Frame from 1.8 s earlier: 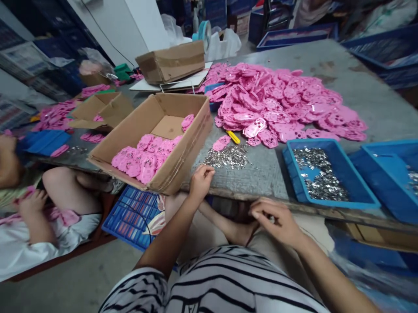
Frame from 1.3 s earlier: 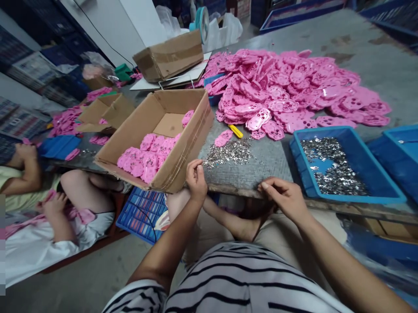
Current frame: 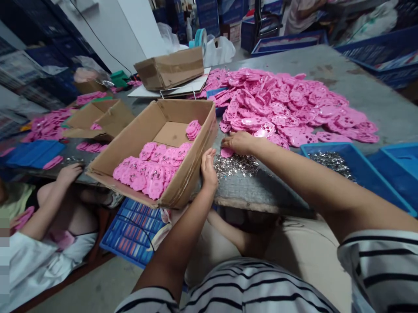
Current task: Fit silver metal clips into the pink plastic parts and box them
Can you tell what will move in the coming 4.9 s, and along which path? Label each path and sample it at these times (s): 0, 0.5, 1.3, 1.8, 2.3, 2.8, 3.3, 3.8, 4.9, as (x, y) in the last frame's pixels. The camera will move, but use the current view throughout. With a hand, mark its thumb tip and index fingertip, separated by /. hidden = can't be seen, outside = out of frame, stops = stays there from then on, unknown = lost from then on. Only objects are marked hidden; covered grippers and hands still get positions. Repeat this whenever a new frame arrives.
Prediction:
pink plastic part: (227, 152) (228, 145) (245, 157) (235, 179) (245, 178) (244, 180) (248, 183) (246, 189) (263, 207)
silver metal clip: hidden hidden hidden hidden hidden hidden hidden (264, 199) (278, 204)
left hand: (207, 154)/(212, 149) (208, 153)/(211, 146) (220, 169)/(215, 159) (235, 175)/(239, 173) (249, 175)/(251, 167) (249, 182)/(249, 168) (263, 193)/(253, 184) (262, 199)/(252, 190) (248, 186)/(270, 199)
right hand: (230, 147)/(222, 148) (233, 147)/(223, 141) (244, 163)/(247, 152) (271, 177)/(269, 175) (275, 174)/(273, 174) (276, 175)/(275, 176) (269, 189)/(265, 185) (264, 197)/(263, 193) (281, 203)/(282, 207)

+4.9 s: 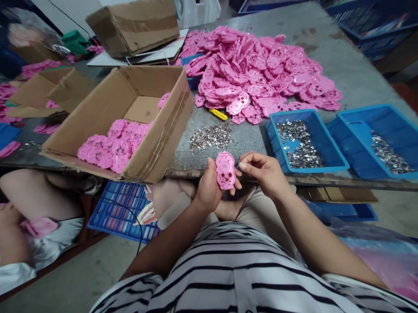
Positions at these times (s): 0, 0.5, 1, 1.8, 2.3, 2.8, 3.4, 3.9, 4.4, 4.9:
pink plastic part: (225, 170) (226, 174) (232, 185) (233, 195) (233, 189) (228, 187) (227, 188) (231, 177) (229, 160) (240, 150)
silver metal clip: (238, 166) (239, 177) (247, 191) (239, 204) (240, 196) (240, 187) (234, 186) hidden hidden hidden
left hand: (212, 153)/(235, 164) (244, 181)/(232, 173) (248, 186)/(237, 180) (206, 179)/(240, 174) (211, 176)/(241, 172) (241, 200)/(229, 174) (242, 200)/(228, 181) (240, 185)/(230, 160) (237, 163)/(227, 148) (243, 151)/(237, 138)
right hand: (238, 164)/(242, 169) (241, 178)/(243, 180) (245, 191)/(250, 193) (239, 201)/(245, 207) (239, 193)/(244, 197) (240, 186)/(243, 194) (235, 183)/(240, 192) (284, 157)/(284, 156) (291, 158)/(282, 163) (300, 154)/(289, 156)

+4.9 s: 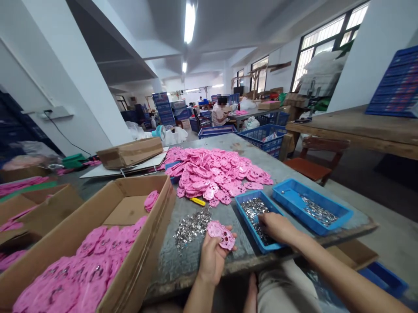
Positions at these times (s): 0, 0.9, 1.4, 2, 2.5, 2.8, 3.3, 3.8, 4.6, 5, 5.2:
pink plastic part: (221, 235) (225, 237) (228, 253) (225, 249) (214, 250) (206, 246) (209, 250) (214, 251) (216, 255) stops
silver metal clip: hidden hidden hidden hidden hidden (221, 246) (220, 247) (220, 256) hidden hidden hidden
left hand: (222, 236)/(216, 223) (227, 236)/(219, 221) (233, 252)/(225, 232) (238, 248)/(227, 238) (234, 252)/(220, 243) (222, 248)/(213, 243) (200, 234)/(211, 239) (198, 232)/(216, 237) (207, 238)/(223, 248) (210, 239)/(223, 248) (219, 243)/(219, 247)
right hand: (265, 225)/(260, 229) (269, 225)/(260, 225) (267, 224)/(258, 225) (253, 219)/(251, 225) (230, 249)/(229, 259) (221, 245)/(226, 254) (220, 242)/(226, 253) (218, 254)/(224, 262) (258, 220)/(257, 221) (263, 220)/(257, 221) (264, 217)/(259, 219)

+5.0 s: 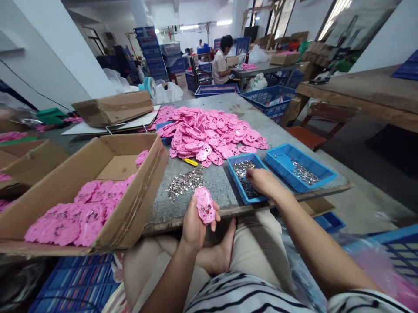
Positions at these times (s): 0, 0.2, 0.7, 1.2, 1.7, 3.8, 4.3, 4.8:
pink plastic part: (204, 204) (205, 205) (205, 202) (199, 202) (191, 200) (200, 192) stops
blue plastic tray of clips: (299, 168) (299, 168) (299, 168) (299, 168) (299, 168) (299, 168) (299, 168) (290, 172)
silver metal clip: hidden hidden (216, 206) (210, 206) (208, 199) hidden hidden hidden
left hand: (199, 192)/(211, 199) (207, 195)/(208, 198) (221, 205)/(209, 197) (214, 206)/(202, 197) (203, 195)/(196, 194) (190, 186)/(204, 187) stops
right hand: (252, 179)/(246, 180) (254, 177)/(248, 178) (219, 205)/(221, 204) (211, 207)/(216, 206) (209, 196)/(214, 200) unknown

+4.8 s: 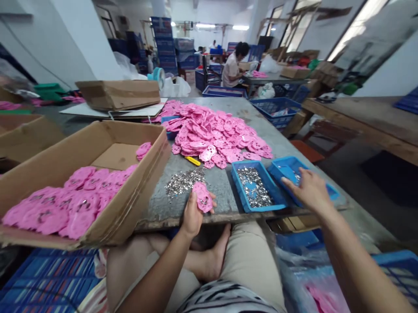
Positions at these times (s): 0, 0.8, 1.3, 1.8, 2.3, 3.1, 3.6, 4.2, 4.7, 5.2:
pink plastic part: (202, 197) (202, 200) (205, 211) (225, 203) (256, 194) (259, 196) (252, 193) (245, 190) (226, 194) (206, 196)
blue plastic tray of clips: (297, 186) (285, 188) stops
silver metal clip: hidden hidden hidden hidden hidden (282, 188) (267, 197) (260, 195) (239, 200) (218, 201)
left hand: (196, 189)/(207, 189) (196, 192)/(204, 189) (198, 202)/(207, 197) (222, 191)/(231, 194) (250, 180)/(264, 187) (281, 200)/(262, 190) (279, 201)/(253, 187) (271, 200)/(247, 187) (248, 202)/(230, 189) (224, 204)/(210, 191)

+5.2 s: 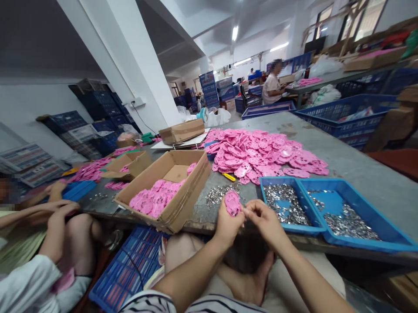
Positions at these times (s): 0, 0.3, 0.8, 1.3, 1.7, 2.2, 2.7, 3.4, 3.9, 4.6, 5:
pink plastic part: (233, 203) (230, 194) (224, 197) (228, 198) (226, 198) (229, 201) (230, 201) (228, 204) (214, 204) (169, 167) (182, 166)
silver metal clip: (242, 208) (249, 188) (232, 198) (231, 199) (229, 200) (229, 202) (230, 202) (229, 207) hidden hidden hidden
left hand: (249, 212)/(236, 200) (229, 187)/(234, 187) (224, 191)/(232, 188) (225, 192)/(234, 185) (224, 193)/(234, 186) (227, 195)/(231, 182) (228, 195)/(232, 182) (230, 201)/(235, 194) (219, 207)/(218, 200) (170, 166)/(172, 163) (183, 168)/(182, 165)
right hand: (242, 207)/(248, 217) (246, 188)/(251, 193) (233, 196)/(236, 203) (230, 196)/(235, 205) (229, 197)/(234, 206) (227, 199)/(236, 207) (226, 199)/(237, 207) (227, 203)/(236, 208) (225, 194)/(226, 194) (181, 243)/(187, 240) (180, 233)/(188, 233)

